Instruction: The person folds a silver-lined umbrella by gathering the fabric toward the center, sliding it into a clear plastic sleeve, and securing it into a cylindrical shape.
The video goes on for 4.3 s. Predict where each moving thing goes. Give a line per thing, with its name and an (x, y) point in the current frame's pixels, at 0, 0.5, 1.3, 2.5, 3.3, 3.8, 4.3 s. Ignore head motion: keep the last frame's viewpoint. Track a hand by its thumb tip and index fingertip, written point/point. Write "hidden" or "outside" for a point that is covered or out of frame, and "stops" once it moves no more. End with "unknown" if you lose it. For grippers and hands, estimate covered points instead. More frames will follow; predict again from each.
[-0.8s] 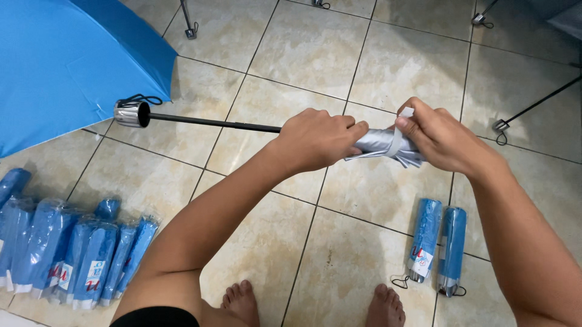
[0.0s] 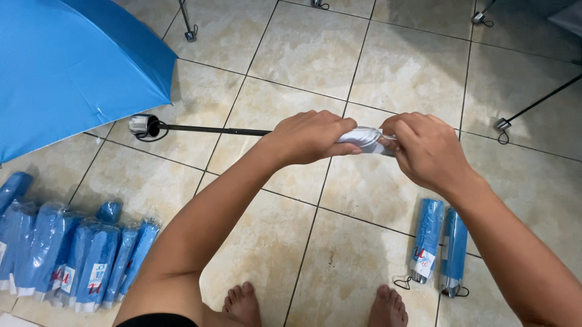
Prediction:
blue and silver folding umbrella: (359, 139) (367, 127) (368, 135) (384, 105) (380, 139) (380, 143) (395, 119)
left hand: (355, 151)/(346, 136) (363, 141)/(360, 113) (343, 124)/(365, 122) (368, 122)/(356, 96) (408, 160)/(401, 144) (407, 151)/(403, 144) (418, 129)/(412, 125)
right hand: (385, 135)/(389, 132) (394, 138)/(398, 137) (391, 141)/(396, 121) (423, 125)/(469, 77) (370, 151)/(368, 115) (360, 114)/(376, 129) (378, 75)/(392, 95)

